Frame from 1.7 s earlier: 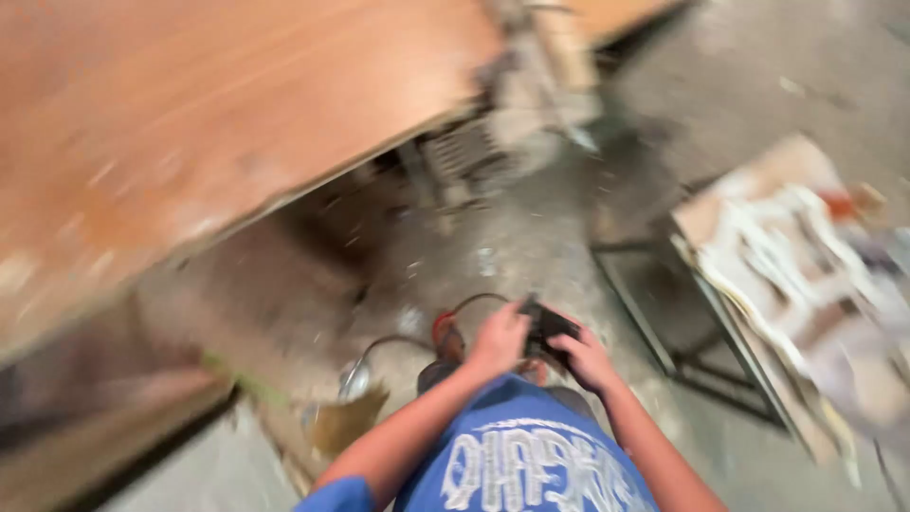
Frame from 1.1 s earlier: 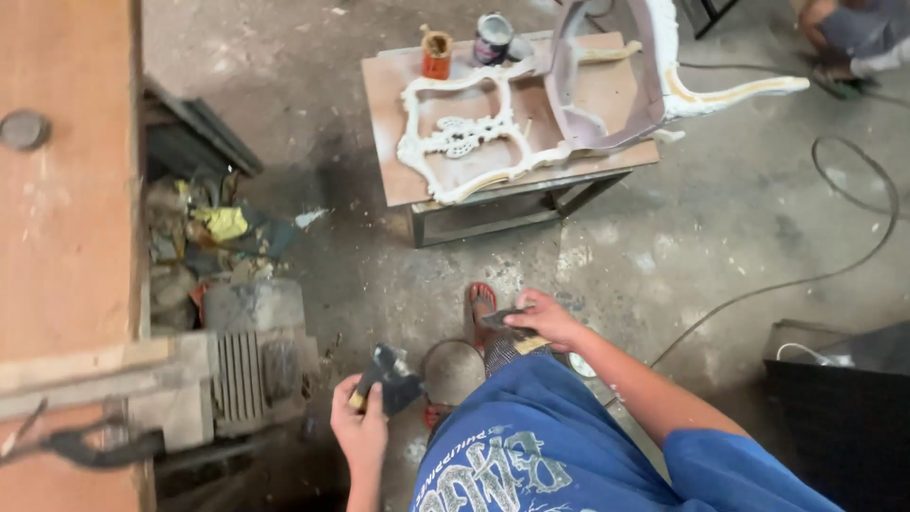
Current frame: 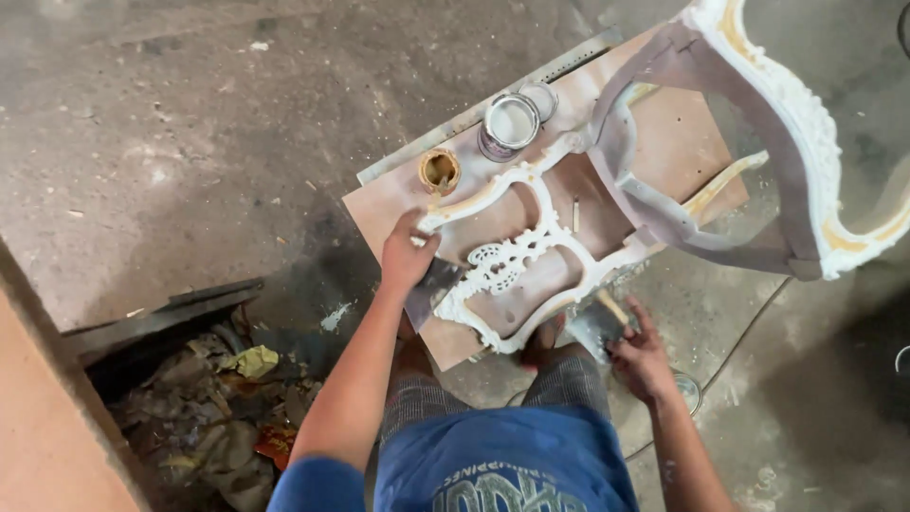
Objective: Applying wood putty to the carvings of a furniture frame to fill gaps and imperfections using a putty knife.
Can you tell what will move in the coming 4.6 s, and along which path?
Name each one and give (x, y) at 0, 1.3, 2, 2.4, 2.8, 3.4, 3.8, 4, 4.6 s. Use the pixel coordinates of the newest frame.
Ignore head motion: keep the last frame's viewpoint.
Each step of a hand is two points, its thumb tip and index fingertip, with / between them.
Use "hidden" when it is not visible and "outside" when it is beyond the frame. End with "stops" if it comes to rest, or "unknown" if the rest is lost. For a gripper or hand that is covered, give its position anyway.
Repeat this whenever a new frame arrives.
wide metal scraper with wooden grip: (431, 284) (425, 237) (455, 264) (434, 254) (428, 244) (507, 214) (535, 194) (532, 200) (526, 158)
smaller metal scraper with wooden grip: (597, 327) (471, 200) (459, 201) (459, 202) (475, 200) (545, 194) (574, 173) (585, 172) (561, 199)
putty-stained wooden stick: (441, 181) (414, 181) (444, 210) (423, 195) (419, 186) (429, 190) stops
left hand: (437, 238)/(421, 210) (417, 182)/(425, 179) (451, 217)/(449, 202) (431, 199)/(432, 184) (429, 186)/(425, 176) (496, 194)/(500, 197) (535, 177)/(529, 176) (525, 183)/(524, 175) (510, 186)/(546, 172)
right hand: (608, 344)/(627, 303) (478, 195)/(480, 184) (458, 196)/(458, 196) (475, 204)/(477, 201) (484, 198)/(488, 194) (544, 227)/(528, 207) (582, 199)/(554, 192) (597, 194)/(567, 192) (568, 198)/(565, 169)

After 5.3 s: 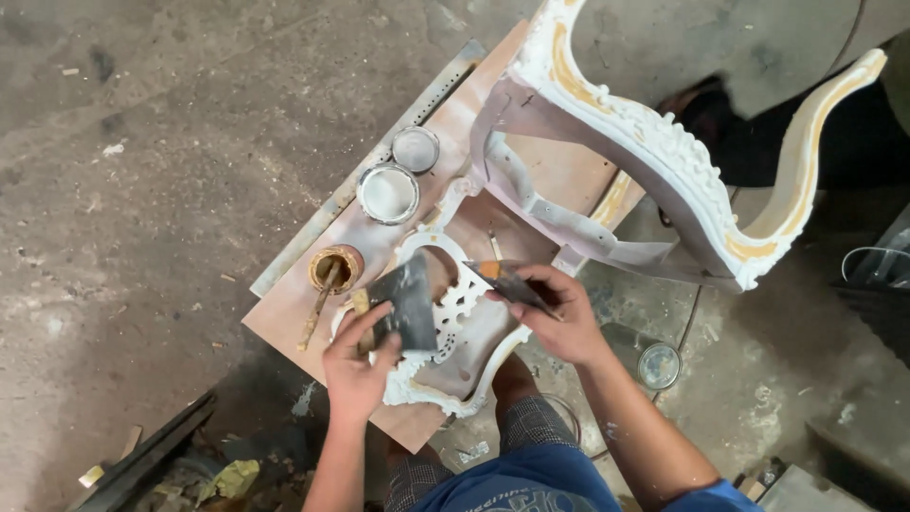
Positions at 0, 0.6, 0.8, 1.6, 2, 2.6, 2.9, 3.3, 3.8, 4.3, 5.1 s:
wide metal scraper with wooden grip: (401, 306) (436, 317) (434, 319) (375, 368) (414, 365) (407, 352) (406, 332) (405, 338) (405, 305) (397, 241) (421, 274)
smaller metal scraper with wooden grip: (512, 286) (495, 292) (503, 259) (395, 341) (429, 324) (420, 321) (417, 301) (417, 308) (416, 276) (432, 272) (474, 263)
narrow small spatula: (495, 246) (495, 246) (495, 246) (491, 250) (451, 213) (392, 193) (400, 185) (398, 187) (396, 190) (402, 204) (417, 232)
left hand: (388, 335)/(383, 302) (422, 309)/(420, 288) (416, 313)/(419, 280) (346, 366)/(361, 328) (393, 380)/(386, 359) (387, 354)/(402, 352) (385, 348)/(393, 353) (386, 333)/(398, 333) (392, 317)/(399, 317) (370, 249)/(376, 250) (400, 271)/(400, 255)
right hand: (514, 311)/(512, 278) (533, 313)/(481, 316) (523, 289)/(494, 262) (493, 257)/(494, 258) (471, 222)/(467, 215) (408, 185)/(399, 194) (414, 180)/(409, 178) (401, 189)/(406, 194) (413, 185)/(410, 183) (427, 189)/(415, 181) (420, 238)/(416, 226)

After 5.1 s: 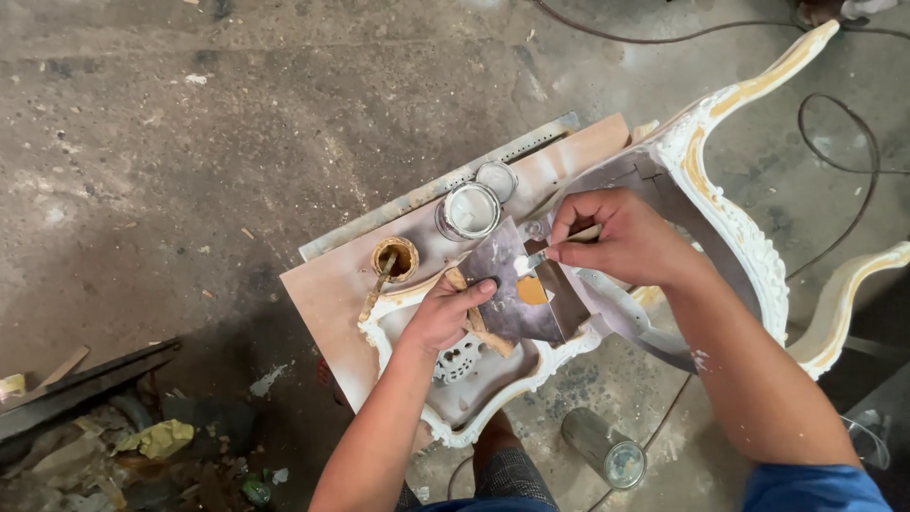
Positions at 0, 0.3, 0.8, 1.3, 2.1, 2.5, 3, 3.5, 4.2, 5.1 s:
wide metal scraper with wooden grip: (509, 289) (517, 290) (517, 308) (503, 309) (458, 380) (450, 327) (515, 281) (533, 299) (505, 333) (532, 391)
smaller metal scraper with wooden grip: (563, 296) (557, 288) (553, 298) (548, 296) hidden hidden (564, 285) hidden hidden (550, 376)
narrow small spatula: (557, 247) (574, 253) (548, 256) (550, 259) (503, 207) (492, 195) (551, 240) (582, 256) (565, 284) (527, 289)
left hand: (491, 280)/(496, 266) (497, 281)/(505, 270) (506, 294)/(515, 285) (486, 296)/(494, 278) (451, 375)/(445, 377) (447, 326)/(454, 321) (501, 264)/(506, 257) (522, 288)/(533, 281) (491, 325)/(499, 309) (511, 392)/(530, 368)
right hand: (551, 254)/(553, 243) (572, 257)/(571, 250) (551, 265)/(554, 250) (533, 265)/(528, 264) (495, 211)/(489, 214) (504, 198)/(496, 197) (555, 246)/(556, 232) (583, 260)/(595, 250) (580, 290)/(589, 288) (554, 393)/(541, 379)

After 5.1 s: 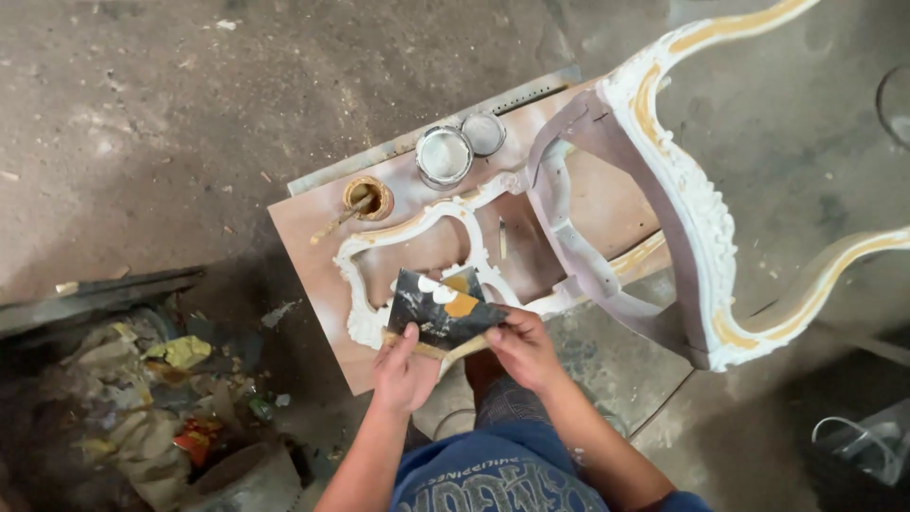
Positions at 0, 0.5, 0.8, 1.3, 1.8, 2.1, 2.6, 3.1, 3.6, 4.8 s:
wide metal scraper with wooden grip: (438, 313) (351, 448) outside outside outside outside outside outside outside outside
smaller metal scraper with wooden grip: (488, 316) (499, 422) outside outside outside outside outside outside outside outside
left hand: (418, 312)/(438, 292) (330, 472)/(318, 420) outside outside outside outside outside outside outside outside
right hand: (489, 332)/(479, 318) (513, 422)/(521, 432) outside outside outside outside outside outside outside outside

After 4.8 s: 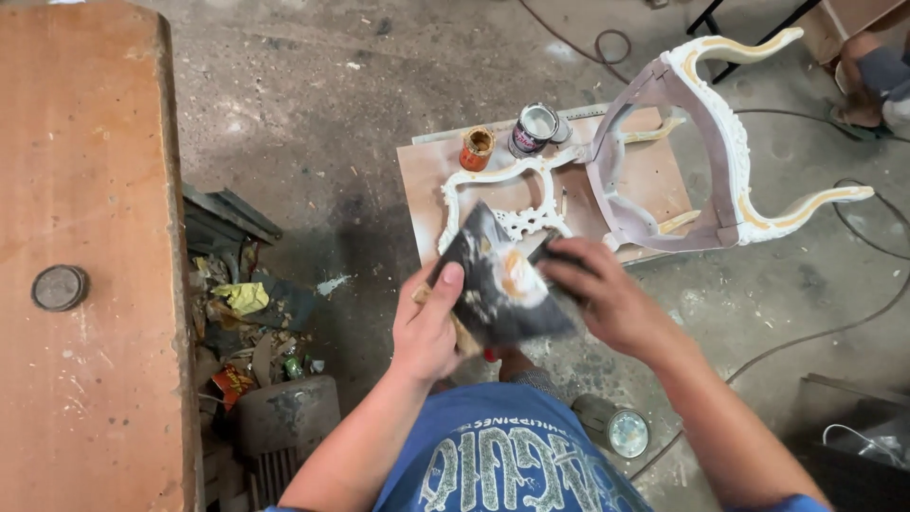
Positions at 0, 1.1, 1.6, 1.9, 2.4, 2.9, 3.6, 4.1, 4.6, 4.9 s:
wide metal scraper with wooden grip: (498, 284) (503, 253) (531, 255) (536, 177) (536, 115) (480, 73) (502, 40) (496, 48) (481, 102) (477, 74)
smaller metal scraper with wooden grip: (557, 265) (564, 266) (585, 229) (613, 222) (564, 164) (523, 94) (506, 122) (511, 91) (505, 82) (531, 109)
left hand: (454, 264)/(475, 271) (488, 293)/(496, 243) (504, 219)/(511, 232) (513, 185)/(532, 167) (518, 135)/(533, 111) (439, 41)/(477, 59) (468, 21)/(508, 29) (457, 47)/(499, 46) (465, 53)/(486, 83) (475, 42)/(485, 53)
right hand: (573, 282)/(539, 266) (555, 289)/(552, 250) (596, 271)/(564, 243) (598, 244)/(604, 202) (551, 166)/(552, 144) (502, 111)/(519, 85) (491, 130)/(522, 105) (492, 92)/(515, 77) (483, 95)/(489, 77) (520, 128)/(509, 105)

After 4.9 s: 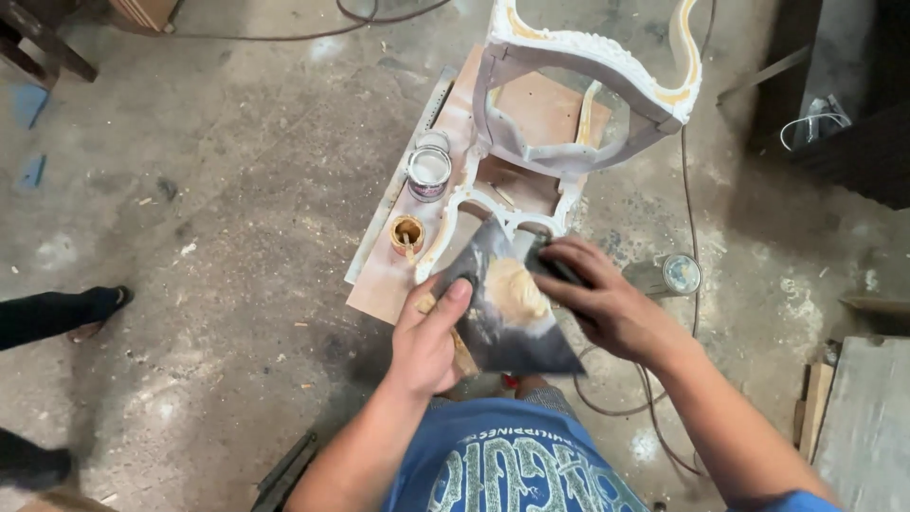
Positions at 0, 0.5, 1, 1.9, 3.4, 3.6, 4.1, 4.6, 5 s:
wide metal scraper with wooden grip: (505, 306) (506, 271) (448, 294) (519, 236) (470, 248) (471, 241) (467, 213) (483, 177) (498, 179)
smaller metal scraper with wooden grip: (552, 265) (548, 292) (527, 285) (519, 215) (456, 226) (463, 216) (453, 185) (470, 140) (482, 143)
narrow small spatula: (503, 196) (503, 196) (503, 196) (503, 196) (435, 168) (439, 155) (458, 138) (494, 144) (507, 136)
left hand: (468, 279)/(483, 276) (504, 301)/(532, 270) (416, 282)/(424, 268) (491, 231)/(504, 241) (470, 251)/(470, 250) (467, 252)/(464, 243) (453, 217)/(452, 212) (450, 158)/(458, 178) (464, 162)/(474, 176)
right hand: (560, 289)/(532, 280) (547, 297)/(542, 267) (542, 311)/(539, 280) (526, 193)/(519, 205) (441, 161)/(439, 167) (449, 148)/(446, 150) (468, 133)/(468, 129) (499, 140)/(500, 129) (515, 135)/(512, 129)

